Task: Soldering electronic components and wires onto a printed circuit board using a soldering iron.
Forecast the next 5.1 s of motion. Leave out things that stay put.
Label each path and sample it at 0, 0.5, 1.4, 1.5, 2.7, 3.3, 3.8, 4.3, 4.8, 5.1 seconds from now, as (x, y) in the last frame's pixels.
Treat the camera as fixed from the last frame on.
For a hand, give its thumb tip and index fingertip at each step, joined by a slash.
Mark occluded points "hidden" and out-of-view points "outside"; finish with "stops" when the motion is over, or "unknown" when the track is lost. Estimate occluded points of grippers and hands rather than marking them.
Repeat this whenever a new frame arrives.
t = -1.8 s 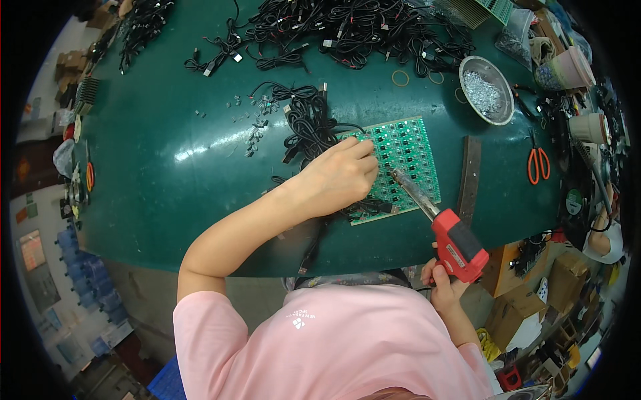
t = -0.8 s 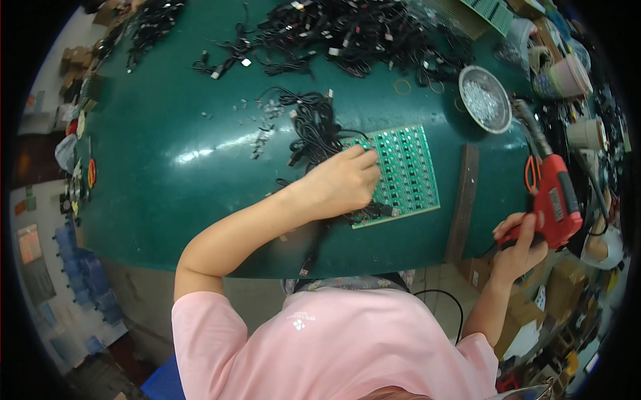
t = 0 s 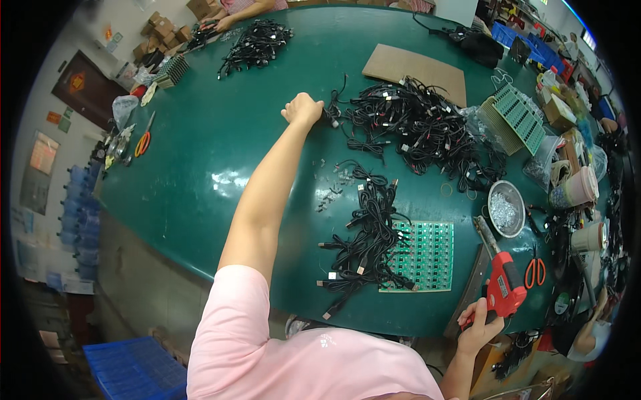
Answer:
red soldering gun: (503, 280) (503, 273) (463, 283) (457, 278) (461, 319) (458, 318) (465, 321) (462, 325) (457, 326) (454, 322)
black USB cable: (332, 112) (378, 230) (357, 262) (354, 261) (345, 253) stops
left hand: (324, 104)/(306, 102) (391, 212)/(393, 208) (408, 296)/(409, 292) (406, 292)/(409, 287) (405, 258)/(404, 255) (404, 257)/(403, 255) (405, 257)/(404, 255) (407, 261)/(409, 259) (404, 258)/(407, 253) (404, 257)/(404, 254)
right hand: (484, 297)/(485, 290) (473, 290)/(482, 272) (418, 298)/(441, 280) (420, 296)/(427, 292) (443, 337)/(447, 325) (440, 336)/(441, 326) (444, 339)/(450, 322) (442, 343)/(446, 325) (439, 343)/(442, 327) (434, 341)/(437, 327)

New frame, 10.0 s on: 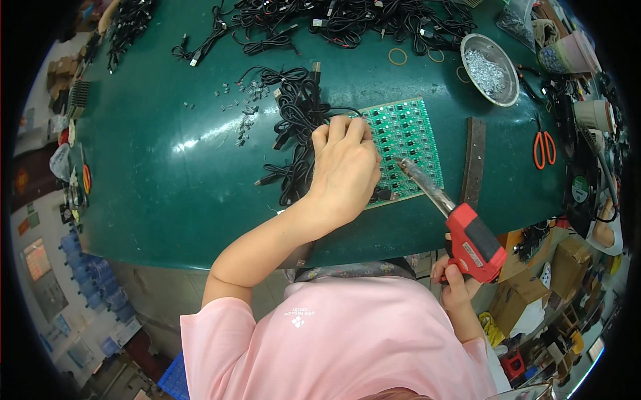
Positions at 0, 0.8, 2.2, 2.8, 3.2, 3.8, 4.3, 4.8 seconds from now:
red soldering gun: (471, 237) (468, 234) (549, 147) (520, 179) (519, 180) (514, 172) (476, 168) (473, 177)
black USB cable: (180, 50) (180, 50) (180, 50) (198, 54) (190, 54) (304, 140) (356, 228) (299, 219)
left hand: (370, 166)/(369, 160) (371, 166)/(371, 160) (375, 174)/(375, 161) (187, 56)/(191, 45) (191, 63)/(186, 53) (294, 118)/(297, 101) (356, 235)/(367, 220) (398, 227)/(398, 210)
right hand: (445, 265)/(449, 241) (448, 261)/(449, 236) (530, 164)/(530, 145) (496, 203)/(501, 177) (495, 205)/(499, 179) (486, 196)/(481, 165) (422, 207)/(440, 166) (409, 220)/(437, 177)

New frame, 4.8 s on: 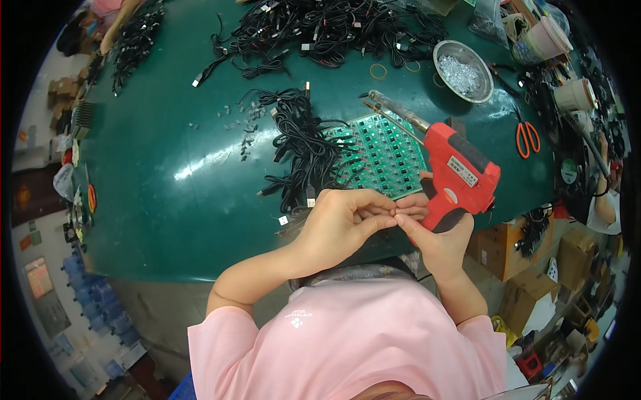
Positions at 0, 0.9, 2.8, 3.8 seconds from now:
red soldering gun: (456, 168) (459, 172) (464, 222) (465, 221)
left hand: (391, 221)/(391, 207) (399, 221)/(402, 215) (364, 175)/(362, 172) unknown
right hand: (401, 215)/(423, 173) (410, 215)/(432, 177) (449, 251)/(447, 242) (450, 251)/(449, 239)

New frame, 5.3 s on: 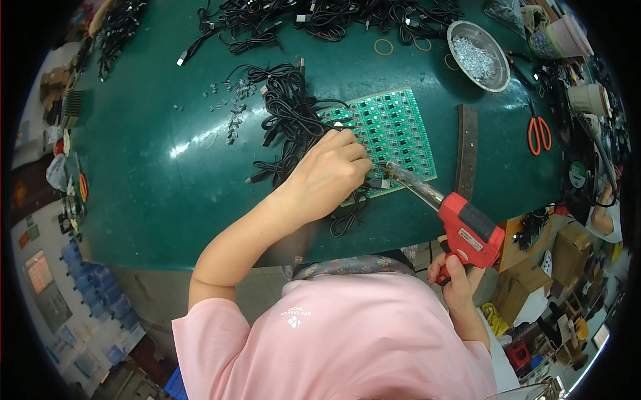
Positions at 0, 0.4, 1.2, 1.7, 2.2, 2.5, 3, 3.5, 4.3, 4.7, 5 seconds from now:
red soldering gun: (465, 224) (463, 223) (469, 225) (485, 217) (496, 208) (507, 204) (514, 198) (503, 195) (505, 190) (498, 186) (466, 168)
black USB cable: (347, 214) (346, 215) (345, 215) (348, 215) (352, 225) (340, 226) (322, 227) (322, 227) (322, 227) (322, 227) hidden
black USB cable: (204, 19) (204, 19) (204, 19) (204, 19) (204, 19) (204, 19) (204, 19) (227, 18) outside (313, 176) (394, 197)
left hand: (357, 177)/(366, 166) (359, 174)/(366, 164) (360, 174)/(366, 165) (359, 176)/(365, 168) (364, 197)/(381, 178) (363, 219)/(362, 208) (379, 153)/(379, 143) outside outside (324, 149)/(337, 138) (381, 208)/(399, 204)
right hand: (450, 255)/(445, 237) (448, 255)/(450, 235) (451, 257)/(453, 233) (467, 247)/(468, 223) (475, 233)/(480, 209) (485, 226)/(489, 203) (492, 218)/(490, 193) (473, 216)/(482, 197) (479, 212)/(480, 187) (472, 212)/(470, 184) (405, 209)/(433, 169)

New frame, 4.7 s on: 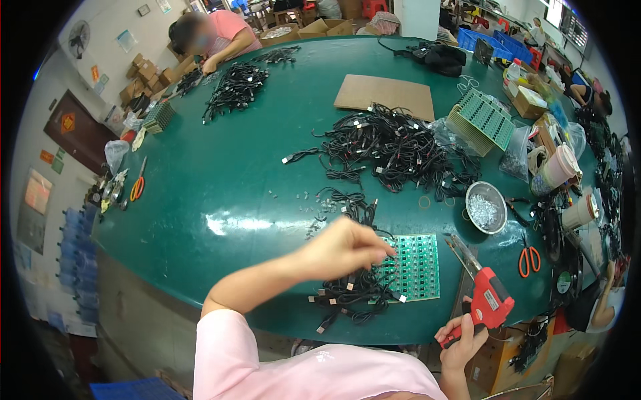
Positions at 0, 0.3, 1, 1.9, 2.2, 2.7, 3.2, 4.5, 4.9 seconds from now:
red soldering gun: (489, 295) (465, 281) (454, 289) (473, 303) (469, 327) (463, 334) stops
black USB cable: (366, 275) (413, 303) (409, 308) (377, 319) (386, 317) (385, 320) stops
left hand: (383, 256)/(391, 252) (405, 303)/(418, 301) (409, 312)/(410, 308) (392, 284)/(392, 279) (393, 277)/(392, 274) (391, 284)/(393, 280) stops
right hand: (468, 314)/(468, 297) (421, 307)/(443, 285) (415, 312)/(437, 290) (449, 323)/(453, 307) (452, 347)/(454, 332) (446, 356)/(446, 340) stops

